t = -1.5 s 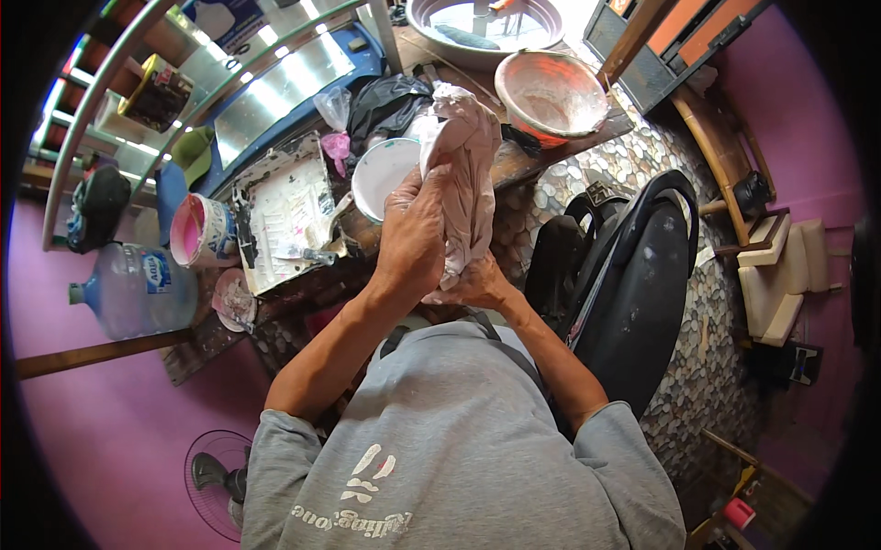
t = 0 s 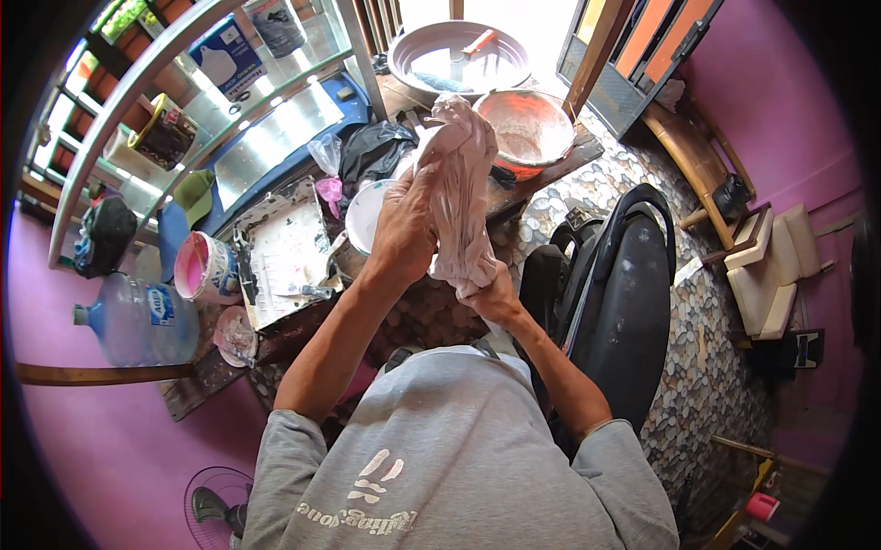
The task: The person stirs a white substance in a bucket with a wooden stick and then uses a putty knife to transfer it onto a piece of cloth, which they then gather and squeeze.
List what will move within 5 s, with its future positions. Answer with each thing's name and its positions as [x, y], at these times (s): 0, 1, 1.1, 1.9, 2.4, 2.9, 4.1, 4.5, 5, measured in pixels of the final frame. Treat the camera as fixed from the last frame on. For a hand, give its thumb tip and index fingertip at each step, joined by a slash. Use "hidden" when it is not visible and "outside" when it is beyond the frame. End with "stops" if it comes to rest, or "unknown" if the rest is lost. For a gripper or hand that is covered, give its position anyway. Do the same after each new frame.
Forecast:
white putty-coated plastic bag: [463, 195] [438, 222] [438, 222] [432, 240] [437, 239] [437, 251] [418, 245] [425, 250] [424, 260]
left hand: [433, 163]/[450, 154] [405, 174]/[430, 166] [404, 173]/[430, 167] [386, 176]/[411, 164] [394, 182]/[409, 167] [469, 267]/[463, 250] [435, 264]/[439, 257] [445, 264]/[435, 262] [403, 234]/[444, 226]
right hand: [452, 291]/[450, 268] [448, 319]/[433, 270] [447, 320]/[432, 270] [449, 304]/[444, 247] [433, 287]/[436, 250] [443, 276]/[455, 260] [401, 267]/[413, 260] [411, 247]/[412, 244] [417, 232]/[407, 238]

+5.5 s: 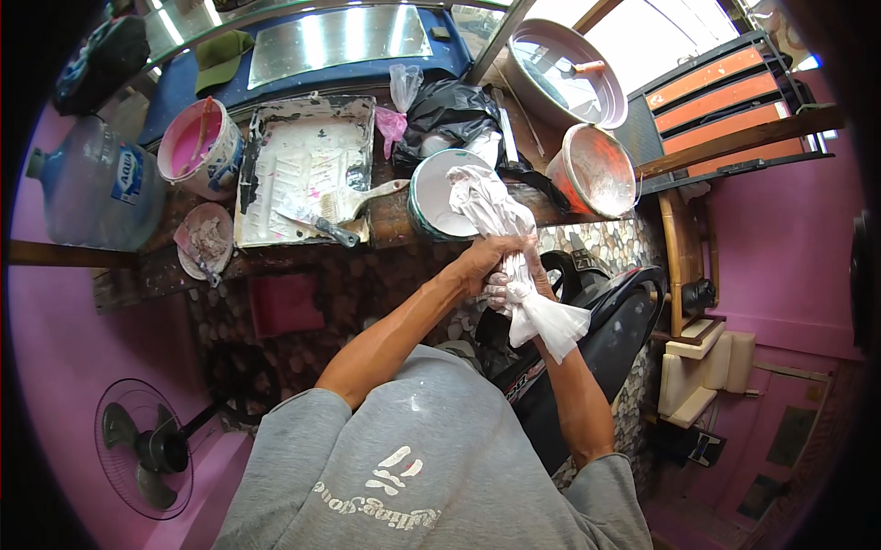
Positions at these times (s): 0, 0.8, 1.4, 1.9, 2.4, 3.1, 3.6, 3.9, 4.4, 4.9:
white putty-coated plastic bag: [512, 258] [505, 261] [498, 261] [497, 261] [497, 268] [507, 273] [510, 277] [456, 287] [395, 262] [386, 255]
left hand: [527, 241]/[532, 245] [521, 246]/[519, 240] [514, 224]/[508, 227] [506, 211]/[503, 215] [503, 211]/[500, 215] [497, 197]/[495, 209] [493, 197]/[487, 212] [470, 179]/[465, 210] [442, 176]/[433, 207] [445, 188]/[425, 202]
right hand: [529, 241]/[502, 265] [492, 276]/[488, 286] [489, 278]/[482, 285] [484, 281]/[479, 288] [488, 296]/[482, 299] [502, 304]/[497, 307] [502, 312]/[502, 318] [445, 309]/[438, 316] [389, 283]/[371, 294] [369, 279]/[350, 290]

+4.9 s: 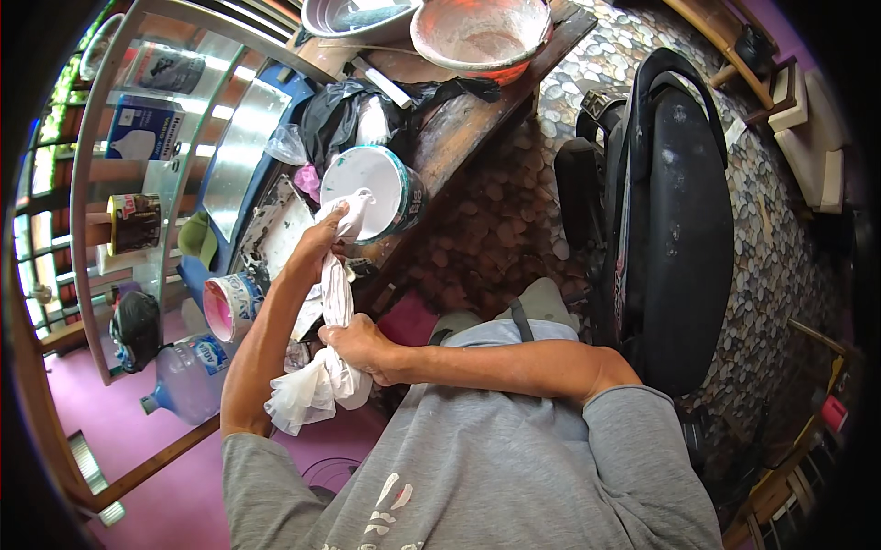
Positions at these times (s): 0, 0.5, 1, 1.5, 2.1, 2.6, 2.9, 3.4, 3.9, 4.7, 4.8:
white putty-coated plastic bag: [337, 298] [336, 299] [334, 296] [337, 302] [339, 301] [342, 299] [341, 297] [341, 300] [345, 299] [357, 294] [357, 295]
left hand: [346, 203]/[349, 224] [344, 208]/[349, 218] [348, 210]/[348, 217] [348, 230]/[338, 215] [346, 210]/[344, 211] [345, 205]/[337, 206] [350, 205]/[339, 201] [347, 216]/[346, 206] [350, 200]/[348, 202] [356, 251]/[356, 235] [356, 248]/[357, 238]
right hand: [324, 332]/[328, 344] [322, 329]/[330, 341] [323, 329]/[335, 342] [324, 339]/[341, 347] [332, 337]/[351, 346] [333, 333]/[353, 346] [334, 331]/[356, 341] [335, 337]/[355, 342] [340, 335]/[360, 339] [355, 328]/[373, 321] [357, 330]/[375, 321]

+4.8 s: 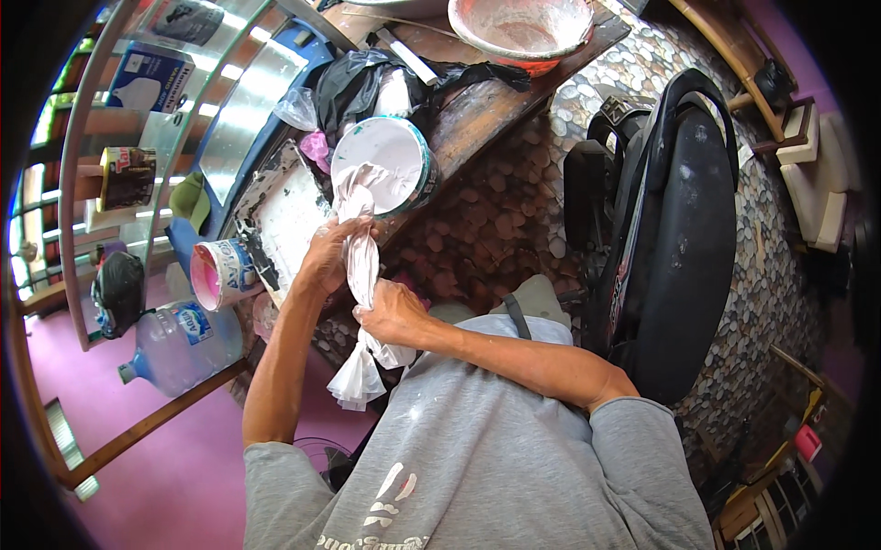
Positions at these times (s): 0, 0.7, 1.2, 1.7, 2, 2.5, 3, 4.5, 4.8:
white putty-coated plastic bag: [362, 272] [358, 274] [357, 275] [363, 269] [358, 268] [356, 277] [354, 280] [421, 252] [412, 251]
left hand: [367, 223]/[368, 212] [363, 205]/[368, 212] [363, 204]/[359, 200] [359, 193]/[357, 190] [351, 190]/[360, 187] [362, 193]/[354, 173] [375, 200]/[356, 169] [387, 248]/[426, 197] [406, 218]/[432, 209]
right hand: [359, 310]/[377, 301] [360, 314]/[375, 305] [356, 318]/[375, 310] [358, 308]/[377, 302] [358, 309]/[375, 300] [360, 321]/[375, 311] [360, 323]/[376, 311] [439, 254]/[402, 282] [438, 249]/[397, 299]

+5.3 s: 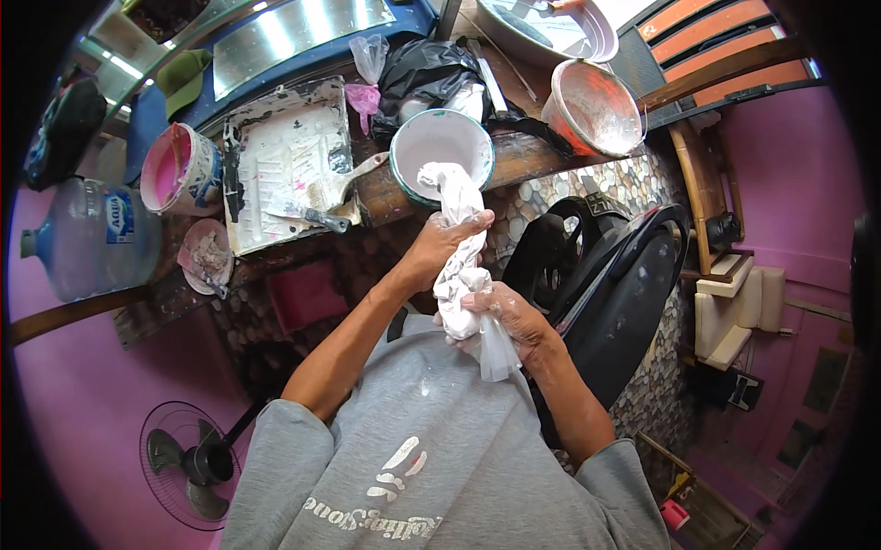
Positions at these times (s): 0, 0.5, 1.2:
white putty-coated plastic bag: [463, 261] [474, 254] [484, 243]
left hand: [487, 213]/[488, 226] [486, 205]/[489, 219] [507, 266]/[488, 213]
right hand: [467, 297]/[446, 291] [468, 301]/[463, 285] [493, 276]/[483, 284]

